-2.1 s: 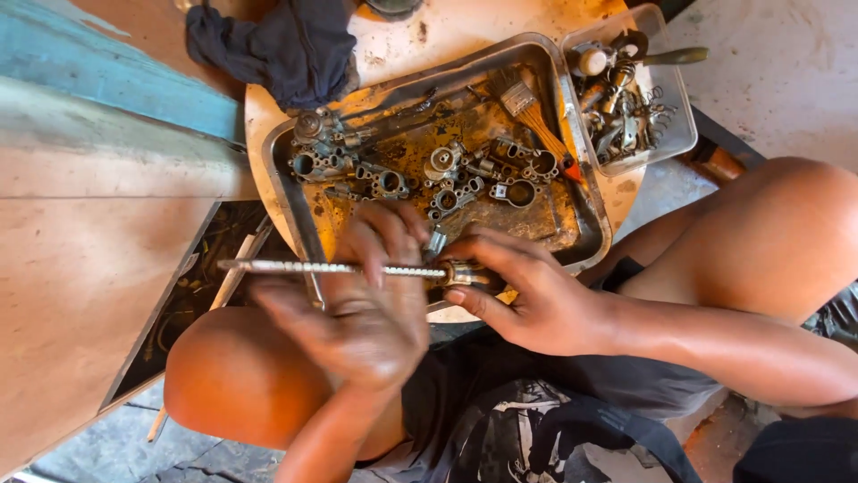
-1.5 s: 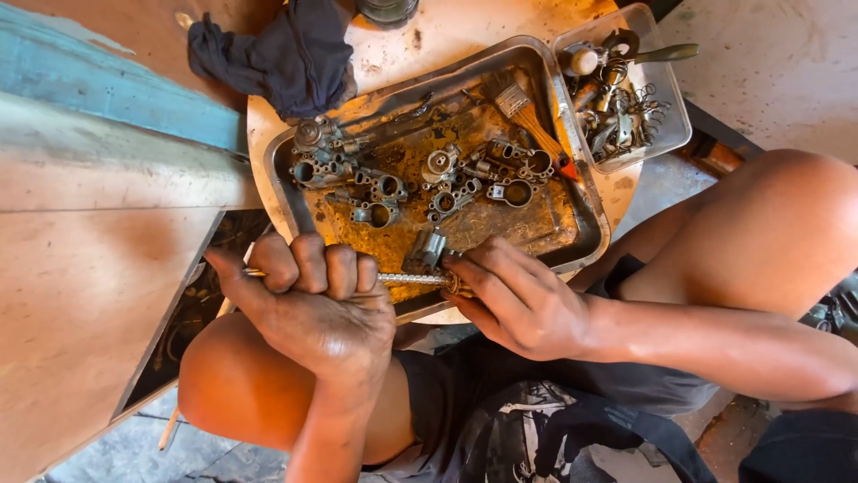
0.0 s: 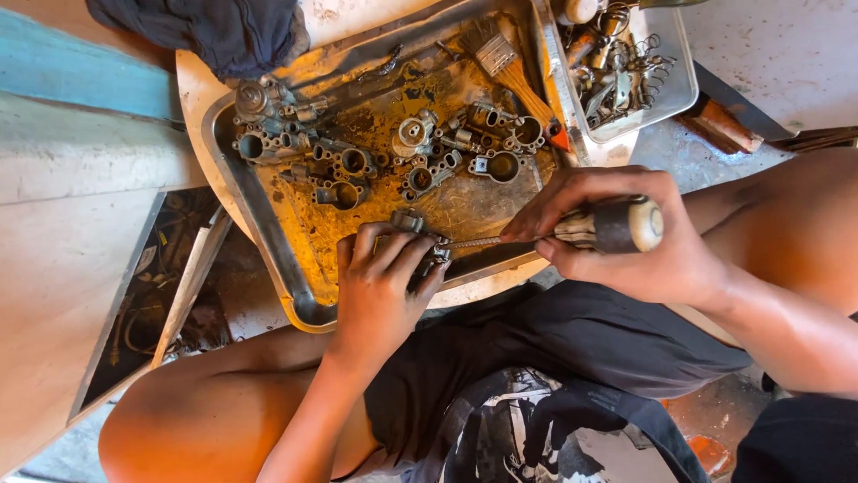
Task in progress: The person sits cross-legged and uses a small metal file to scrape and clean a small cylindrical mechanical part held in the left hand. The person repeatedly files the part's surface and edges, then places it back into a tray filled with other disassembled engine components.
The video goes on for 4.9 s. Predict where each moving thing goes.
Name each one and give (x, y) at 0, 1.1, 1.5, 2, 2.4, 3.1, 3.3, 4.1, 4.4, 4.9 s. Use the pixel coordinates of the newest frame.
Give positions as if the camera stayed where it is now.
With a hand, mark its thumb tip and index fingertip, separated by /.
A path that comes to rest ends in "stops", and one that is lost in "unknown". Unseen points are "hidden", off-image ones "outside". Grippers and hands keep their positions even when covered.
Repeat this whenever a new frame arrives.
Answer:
screwdriver-like tool with ribbed metal shaft and black and cream handle: (570, 232) (575, 254) (541, 239) (545, 235) (540, 239) (524, 296) (511, 283) (510, 266) (499, 244) (519, 254)
right hand: (534, 253)/(533, 236) (585, 292)/(604, 242) (544, 266)/(572, 220) (545, 258)/(571, 216) (544, 272)/(555, 225) (524, 306)/(571, 304) (500, 350)/(535, 280) (548, 308)/(531, 263) (503, 339)/(504, 248) (492, 312)/(507, 265)

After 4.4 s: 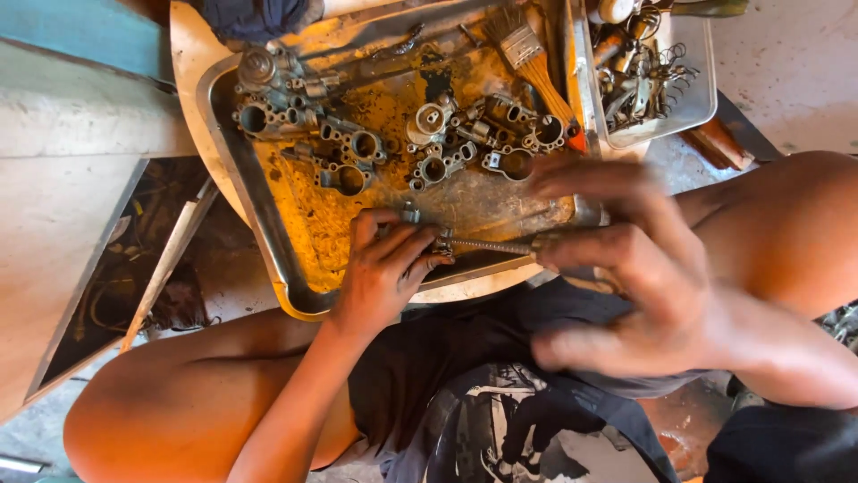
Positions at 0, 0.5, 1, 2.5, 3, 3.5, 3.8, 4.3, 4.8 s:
screwdriver-like tool with ribbed metal shaft and black and cream handle: (539, 251) (573, 267) (532, 268) (544, 259) (537, 260) (536, 245) (545, 257) (531, 262) (560, 287)
small grey metal carburetor part: (424, 231) (427, 236) (426, 235) (428, 231) (428, 231) (429, 231) (429, 230) (455, 242) (455, 237)
left hand: (447, 263)/(435, 233) (449, 266)/(442, 238) (448, 266)/(440, 238) (451, 262)/(443, 233) (451, 263)/(443, 232) (447, 257)/(441, 232) (450, 258)/(444, 233) (480, 289)/(470, 207) (495, 253)/(490, 261)
right hand: (538, 351)/(543, 256) (537, 325)/(561, 277) (600, 350)/(535, 247) (565, 359)/(556, 276) (562, 327)/(568, 260) (602, 269)/(615, 189) (543, 307)/(598, 248) (535, 293)/(522, 285) (530, 343)/(569, 250)

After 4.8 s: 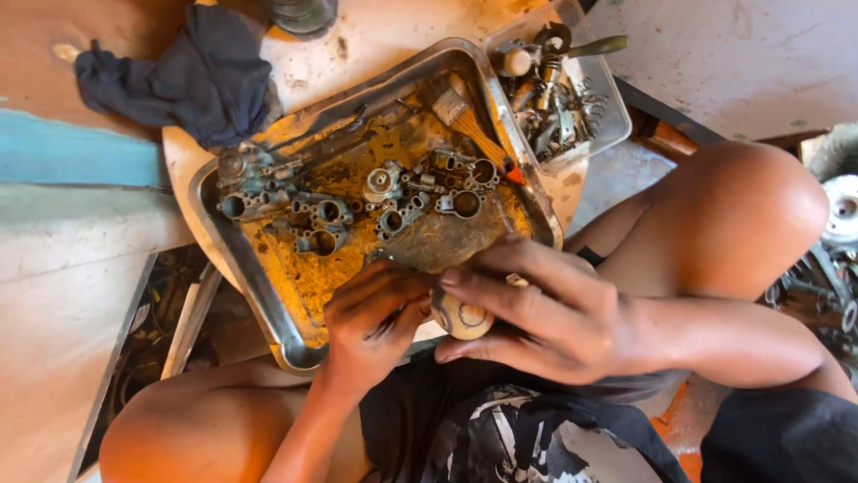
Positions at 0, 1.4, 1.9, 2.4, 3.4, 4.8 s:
screwdriver-like tool with ribbed metal shaft and black and cream handle: (459, 309) (450, 280) (476, 296) (451, 314) (489, 287) (476, 290)
left hand: (431, 287)/(430, 295) (414, 300)/(407, 280) (412, 300)/(408, 276) stops
right hand: (448, 360)/(454, 278) (495, 313)/(456, 298) (476, 333)/(507, 267) (459, 352)/(419, 290) (491, 319)/(525, 247) (485, 320)/(516, 278)

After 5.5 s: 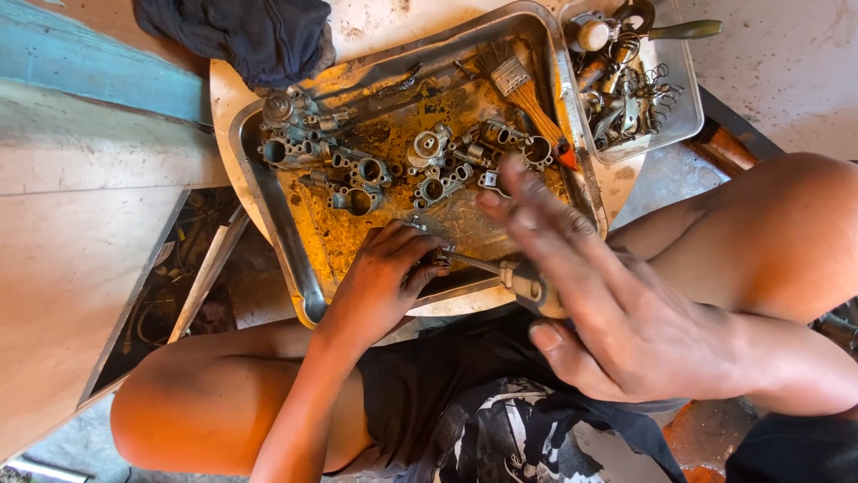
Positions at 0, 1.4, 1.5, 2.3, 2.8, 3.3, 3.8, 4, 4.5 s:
screwdriver-like tool with ribbed metal shaft and black and cream handle: (512, 275) (531, 260) (537, 258) (519, 308) (532, 287) (525, 281) (512, 291) (522, 285) (542, 270)
small grey metal carburetor part: (428, 244) (430, 243) (428, 243) (421, 260) (410, 238) (412, 239) (423, 261) (426, 264) (432, 259)
left hand: (440, 272)/(444, 245) (445, 272)/(445, 243) (441, 271)/(444, 246) (466, 265)/(460, 259) (466, 262)/(476, 254) (450, 261)/(474, 253) (475, 266)/(462, 258) (476, 272)/(477, 250) (482, 285)/(477, 242)
right hand: (532, 332)/(520, 214) (531, 338)/(508, 254) (522, 351)/(511, 286) (504, 354)/(529, 282) (509, 327)/(525, 232) (496, 316)/(515, 263) (487, 334)/(496, 237) (492, 317)/(500, 234) (499, 284)/(515, 231)

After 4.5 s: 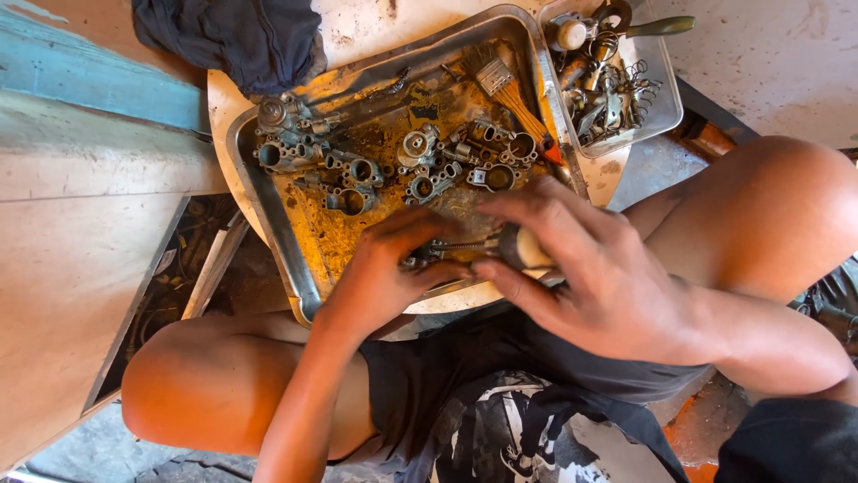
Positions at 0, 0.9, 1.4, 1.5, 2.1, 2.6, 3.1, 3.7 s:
screwdriver-like tool with ribbed metal shaft and black and cream handle: (507, 244) (514, 223) (602, 205) (597, 194) (519, 222) (512, 226) stops
left hand: (470, 277)/(464, 235) (423, 257)/(441, 246) (431, 251)/(443, 244) (432, 249)/(437, 236) (418, 268)/(434, 252) (428, 261)/(432, 257) (397, 262)/(419, 249) (400, 262)/(416, 233)
right hand: (481, 270)/(493, 218) (512, 289)/(515, 236) (621, 202)/(637, 183) (603, 178)/(607, 162) (551, 262)/(528, 202) (446, 269)/(445, 251) (442, 265)/(442, 262) (460, 234)/(459, 225)

